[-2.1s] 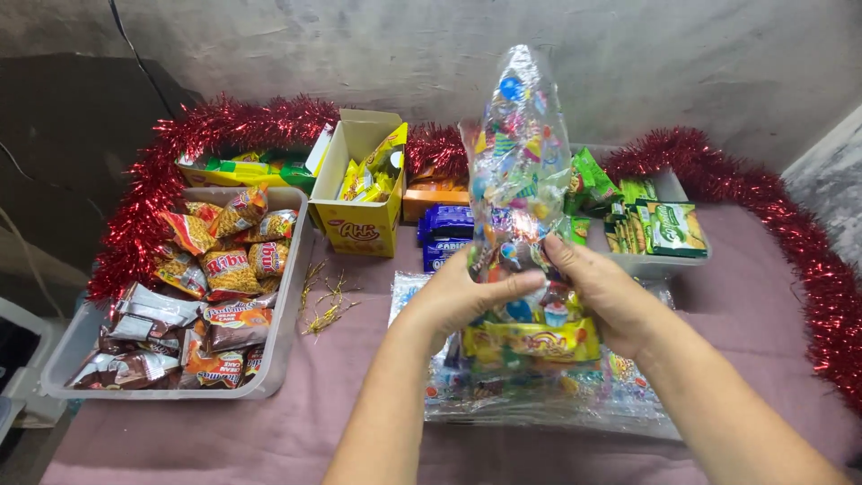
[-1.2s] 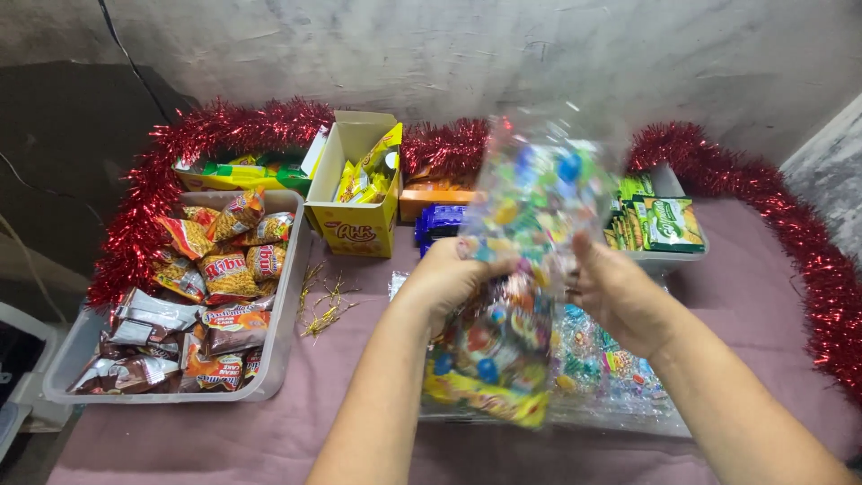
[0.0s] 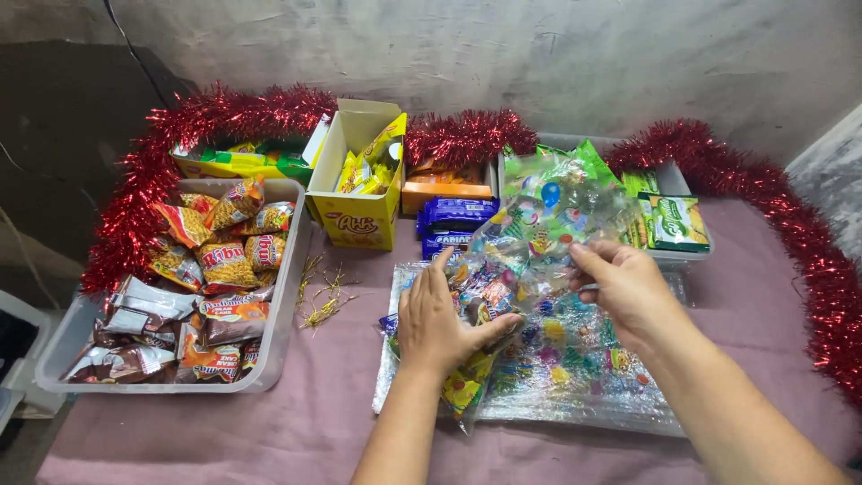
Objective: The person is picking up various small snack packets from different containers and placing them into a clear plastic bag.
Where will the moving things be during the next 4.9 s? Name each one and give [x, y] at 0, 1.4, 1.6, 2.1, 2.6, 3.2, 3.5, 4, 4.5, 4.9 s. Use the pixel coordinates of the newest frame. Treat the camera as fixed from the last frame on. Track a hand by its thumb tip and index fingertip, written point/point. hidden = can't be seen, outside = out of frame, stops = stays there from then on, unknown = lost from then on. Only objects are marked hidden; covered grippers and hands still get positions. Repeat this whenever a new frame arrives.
clear balloon-print bag filled with snacks: [509, 276] [512, 308] [512, 315] [510, 311] [506, 301] [506, 302] [508, 306] [482, 284] [484, 279] [459, 254]
left hand: [514, 319]/[448, 246] [486, 275]/[472, 286] [476, 272]/[462, 286] [459, 263]/[443, 289] [434, 258]/[433, 263] [462, 271]/[433, 289] [439, 258]/[444, 284] [403, 253]/[402, 248] [454, 253]/[440, 274] [415, 240]/[415, 252]
right hand: [576, 248]/[572, 259] [611, 214]/[603, 260] [599, 243]/[596, 253] [585, 206]/[585, 234] [615, 194]/[612, 224] [602, 170]/[592, 194] [595, 173]/[583, 193] [596, 204]/[597, 216] [590, 164]/[590, 143] [534, 310]/[555, 251]

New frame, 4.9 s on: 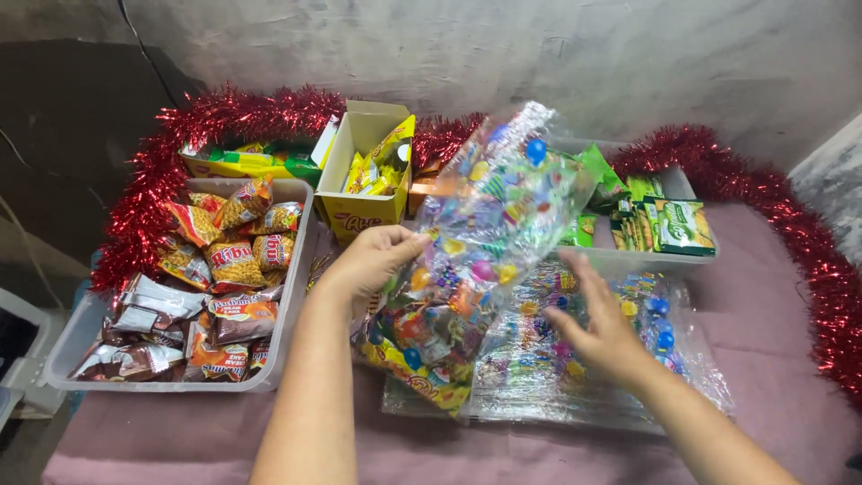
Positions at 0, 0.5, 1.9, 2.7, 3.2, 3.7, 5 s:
clear balloon-print bag filled with snacks: [469, 256] [498, 217] [539, 242] [478, 209] [482, 206] [499, 221] [549, 245]
stack of empty balloon-print plastic bags: [552, 350] [552, 350] [552, 350] [560, 369] [551, 376] [566, 382] [566, 382]
left hand: [425, 242]/[424, 254] [451, 212]/[450, 217] [469, 205]/[476, 229] [427, 210]/[428, 218] [428, 207]/[428, 219] [457, 214]/[457, 225] [520, 249]/[506, 244]
right hand: [543, 312]/[564, 254] [547, 326]/[528, 310] [611, 219]/[596, 229] [577, 344]/[550, 283] [561, 340]/[536, 288] [633, 199]/[563, 224] [606, 193]/[612, 217]

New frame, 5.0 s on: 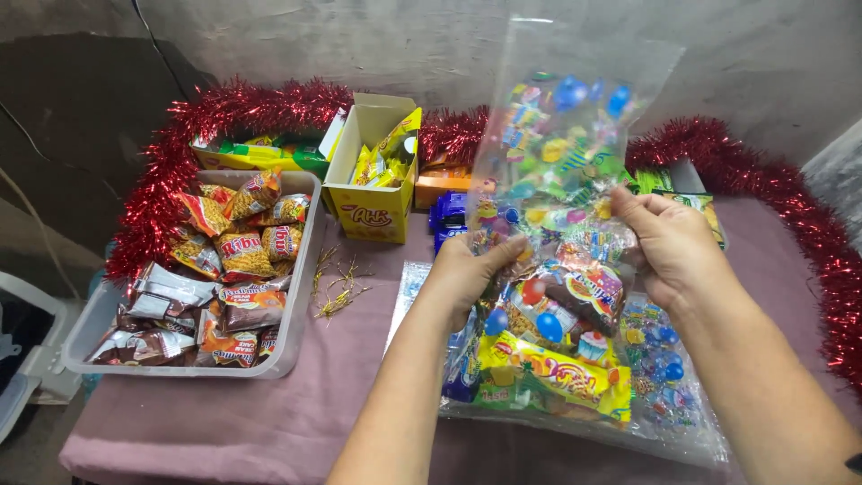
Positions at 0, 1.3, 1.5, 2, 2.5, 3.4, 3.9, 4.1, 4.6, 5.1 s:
clear balloon-print bag filled with snacks: [555, 236] [527, 261] [517, 269] [510, 252] [516, 253] [538, 249] [513, 224] [503, 220] [528, 227] [487, 193]
left hand: [525, 239]/[511, 234] [484, 215]/[480, 221] [475, 219]/[473, 238] [455, 214]/[458, 223] [468, 215]/[463, 220] [480, 221]/[480, 228] [460, 201]/[454, 209] [453, 197]/[447, 208] [469, 196]/[461, 201] [428, 173]/[420, 182]
right hand: [613, 184]/[618, 208] [655, 163]/[663, 170] [657, 178]/[643, 174] [592, 235]/[588, 245] [590, 239]/[593, 232] [610, 234]/[615, 225] [606, 231]/[594, 238] [621, 204]/[603, 212] [606, 204]/[610, 204] [572, 332]/[563, 284]

